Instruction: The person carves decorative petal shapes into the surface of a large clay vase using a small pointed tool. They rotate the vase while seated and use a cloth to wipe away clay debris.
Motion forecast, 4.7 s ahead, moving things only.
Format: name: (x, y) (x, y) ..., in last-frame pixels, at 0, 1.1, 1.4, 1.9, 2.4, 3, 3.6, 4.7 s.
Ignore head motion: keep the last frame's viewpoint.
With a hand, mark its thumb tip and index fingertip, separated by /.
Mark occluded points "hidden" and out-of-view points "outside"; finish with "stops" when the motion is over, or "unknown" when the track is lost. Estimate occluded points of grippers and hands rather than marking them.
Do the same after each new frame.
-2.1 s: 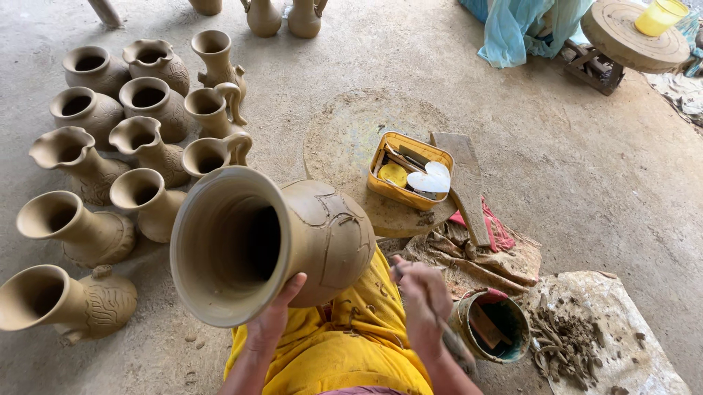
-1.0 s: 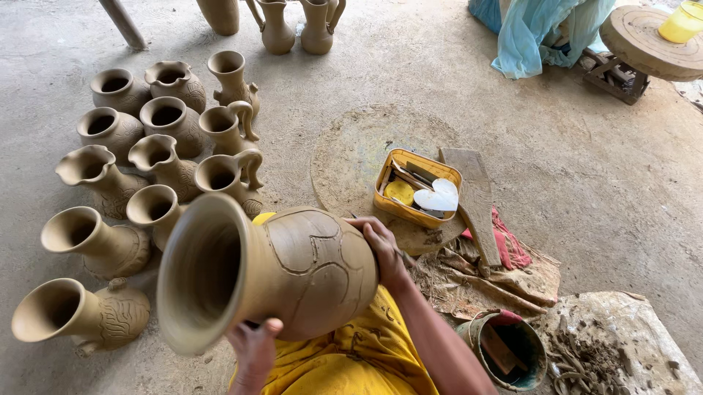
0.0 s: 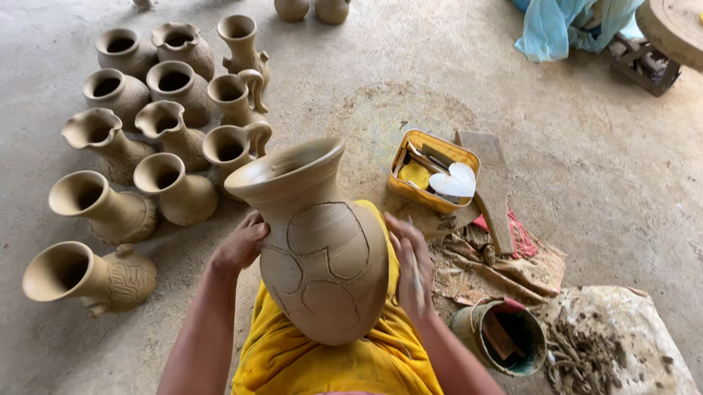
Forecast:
large clay vase with carved petal outlines: (315, 244) (341, 254) (340, 256) (337, 262) (331, 261) (330, 254) (334, 250) (333, 269)
thin pointed carving tool: (416, 279) (417, 294) (396, 321) (398, 278) (396, 326) (430, 328) hidden (444, 285)
left hand: (264, 232)/(289, 206) (301, 291)/(286, 244) (340, 353)/(348, 321) (328, 301)/(308, 250) (295, 294)/(283, 251) (355, 311)/(346, 297) (258, 281)/(273, 247) (269, 219)/(317, 220)
right hand: (403, 241)/(390, 224) (405, 252)/(391, 237) (390, 293)/(392, 264) (384, 254)/(382, 235) (379, 297)/(363, 279) (374, 327)/(370, 312) (406, 247)/(385, 231) (436, 263)/(415, 245)

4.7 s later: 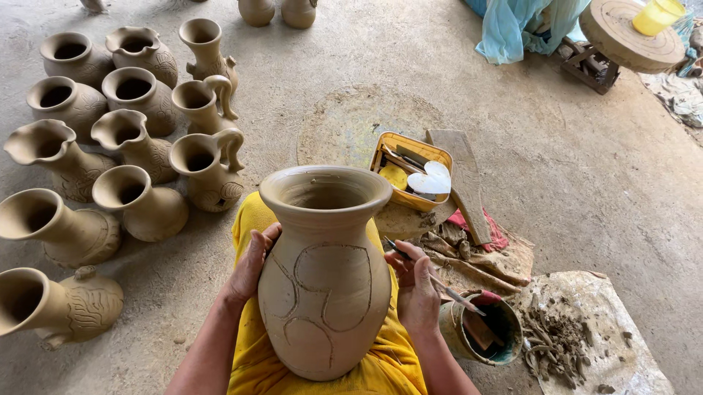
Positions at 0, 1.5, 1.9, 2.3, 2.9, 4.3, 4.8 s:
thin pointed carving tool: (435, 280) (433, 269) (408, 278) (402, 277) (402, 275) (419, 246) (425, 237)
left hand: (253, 229)/(302, 225) (274, 235)/(310, 232) (275, 222)/(309, 220) (274, 219)/(305, 218) (275, 218)/(305, 221) (272, 219)/(304, 221) (269, 219)/(298, 219)
right hand: (426, 259)/(403, 242) (388, 284)/(388, 272) (362, 293)/(368, 284) (358, 291)/(362, 282) (356, 289)/(362, 278) (382, 268)/(381, 258) (393, 253)/(393, 242)

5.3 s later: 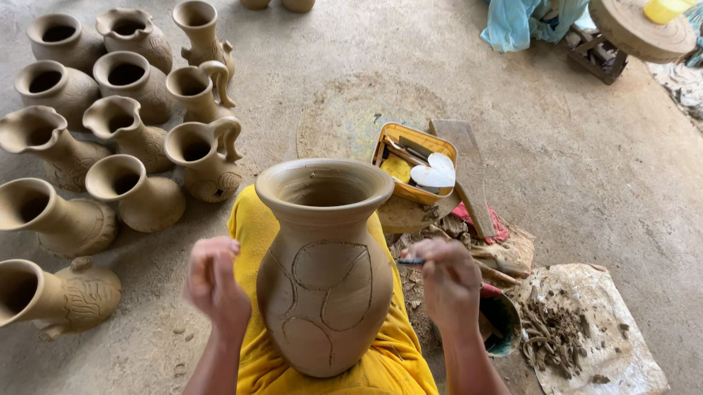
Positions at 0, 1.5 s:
large clay vase with carved petal outlines: (324, 270) (307, 258)
thin pointed carving tool: (431, 260) (393, 230)
left hand: (236, 248)/(242, 251) (249, 267)/(222, 230)
right hand: (419, 266)/(422, 261) (379, 221)/(365, 211)

